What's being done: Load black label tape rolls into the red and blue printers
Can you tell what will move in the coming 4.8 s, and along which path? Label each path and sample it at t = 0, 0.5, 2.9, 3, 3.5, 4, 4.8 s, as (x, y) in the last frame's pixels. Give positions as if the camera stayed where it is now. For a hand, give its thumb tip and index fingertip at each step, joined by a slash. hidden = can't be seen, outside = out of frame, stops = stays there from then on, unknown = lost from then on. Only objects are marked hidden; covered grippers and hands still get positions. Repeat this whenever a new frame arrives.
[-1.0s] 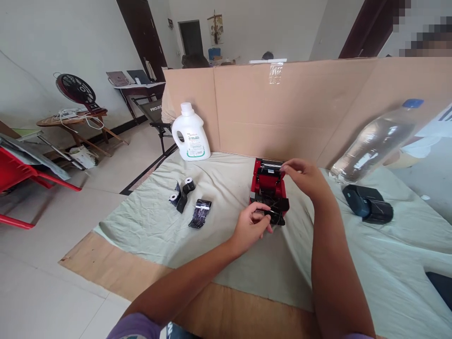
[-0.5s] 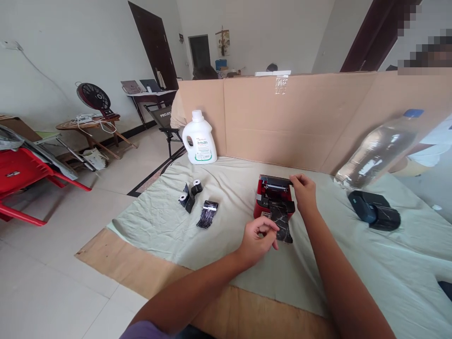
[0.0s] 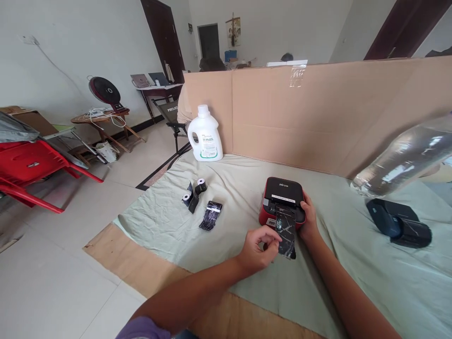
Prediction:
red printer with black lid: (282, 204) (284, 205) (209, 166) stops
dark blue printer: (398, 222) (398, 222) (398, 222) (398, 222) (396, 222) (346, 223) (276, 224)
black label tape roll: (285, 231) (283, 220) (206, 173) stops
black label tape roll with purple sheen: (213, 211) (213, 211) (213, 211) (213, 211) (213, 211) (203, 212) (186, 215)
left hand: (279, 242)/(279, 242) (271, 210)/(272, 197) (203, 186)/(200, 179) (204, 187)/(203, 180) (199, 194)/(198, 186) (220, 209)/(224, 201) (217, 216)/(229, 209)
right hand: (300, 200)/(297, 188) (303, 202)/(299, 189) (258, 190)/(256, 181) (287, 203)/(284, 194) (409, 226)/(426, 223) unknown

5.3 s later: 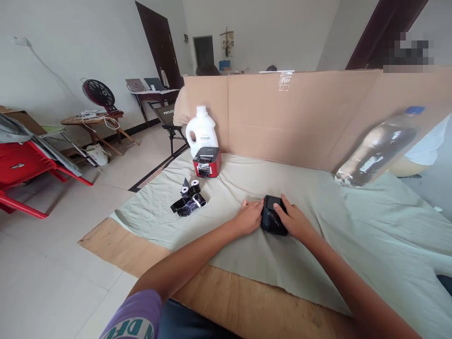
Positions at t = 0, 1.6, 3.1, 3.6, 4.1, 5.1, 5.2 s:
dark blue printer: (274, 215) (275, 214) (270, 199) (274, 210) (272, 214) (276, 212) (276, 211)
black label tape roll with purple sheen: (191, 204) (191, 204) (191, 204) (189, 202) (246, 190) (278, 206) (280, 204)
black label tape roll: hidden (276, 211) (212, 182) stops
left hand: (260, 213)/(267, 200) (266, 216)/(265, 204) (260, 215)/(260, 215) (260, 214)/(265, 205) stops

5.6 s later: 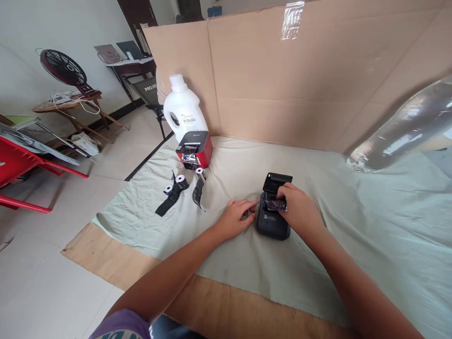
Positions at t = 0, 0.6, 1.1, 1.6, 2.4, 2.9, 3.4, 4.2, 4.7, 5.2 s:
red printer with black lid: (195, 151) (195, 151) (195, 151) (195, 151) (195, 151) (195, 151) (195, 151) (202, 144) (269, 197) (270, 203)
dark blue printer: (274, 212) (276, 212) (275, 214) (274, 215) (302, 198) (399, 194) (393, 195) stops
black label tape roll: (190, 158) (190, 158) (190, 158) (190, 158) (190, 158) (190, 158) (190, 158) (198, 154) (265, 221) (267, 226)
black label tape roll with purple sheen: (276, 202) (276, 210) (275, 218) (275, 215) (306, 197) (357, 194) (409, 192) stops
left hand: (253, 216)/(261, 204) (267, 213)/(274, 203) (266, 228)/(271, 225) (262, 220)/(267, 202) (303, 226)/(299, 181) (405, 221)/(395, 180) (335, 205)/(332, 177) (187, 141)/(194, 142) (250, 201)/(248, 180) (253, 211)/(249, 190)
right hand: (283, 204)/(279, 203) (275, 218)/(272, 210) (282, 193)/(276, 190) (283, 206)/(279, 193) (334, 196)/(311, 195) outside/(416, 192) outside/(448, 177) (204, 147)/(211, 130) (284, 212)/(289, 185) unknown

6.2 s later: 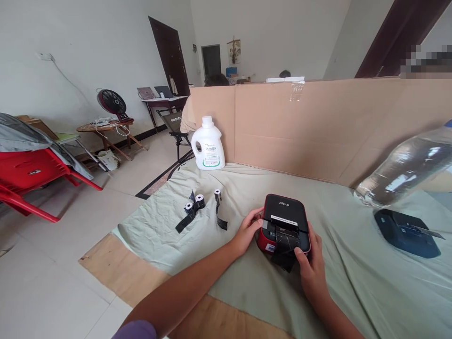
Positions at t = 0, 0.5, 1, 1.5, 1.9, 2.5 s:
black label tape roll: (285, 250) (283, 249) (283, 247) (283, 247) (287, 241) (235, 194)
left hand: (263, 221)/(264, 209) (259, 221)/(266, 211) (258, 229)/(265, 210) (258, 229)/(268, 218) stops
right hand: (296, 244)/(307, 222) (294, 243)/(307, 221) (294, 243)/(301, 222) (288, 214)/(281, 210) (279, 220)/(277, 218) (241, 184)/(239, 185)

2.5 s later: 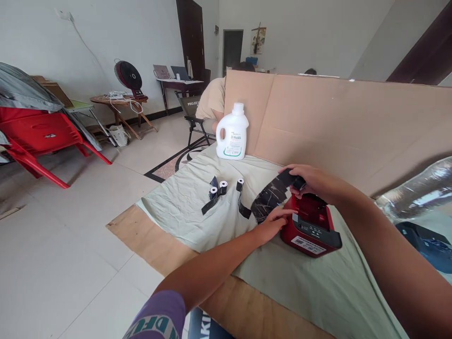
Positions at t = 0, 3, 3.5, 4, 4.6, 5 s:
black label tape roll: (290, 183) (229, 175) stops
black label tape roll: (223, 187) (277, 196) (309, 223) (314, 226) (318, 231) (315, 236)
right hand: (286, 175)/(282, 176) (285, 194)/(276, 181) (312, 214)/(300, 210) (328, 206)/(323, 211) (337, 197)/(329, 195) (334, 220)/(329, 204)

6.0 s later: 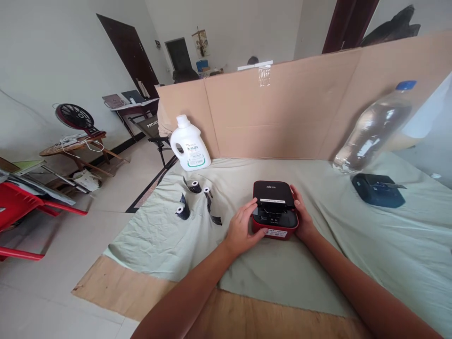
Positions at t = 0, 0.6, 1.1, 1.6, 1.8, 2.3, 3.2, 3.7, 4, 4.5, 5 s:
red printer with black lid: (274, 210) (275, 210) (273, 209) (273, 210) (275, 209) (273, 209) (269, 201) (197, 169) (199, 173) stops
black label tape roll: (195, 186) (195, 186) (198, 190) hidden hidden hidden (197, 209) stops
black label tape roll: (272, 210) (273, 210) (272, 205) (273, 202) (275, 204) (273, 201) (266, 199) (192, 164) (195, 168) stops
black label tape roll: (208, 194) (208, 194) (208, 194) (208, 194) (220, 195) (216, 199) (212, 203) stops
left hand: (265, 229)/(258, 206) (229, 201)/(230, 192) (194, 193)/(203, 189) unknown
right hand: (294, 199)/(290, 185) (291, 203)/(287, 187) (290, 203)/(287, 189) (291, 202)/(288, 191) (293, 202)/(289, 193) (292, 202)/(288, 194) (274, 219)/(282, 188) (195, 176)/(201, 161) unknown

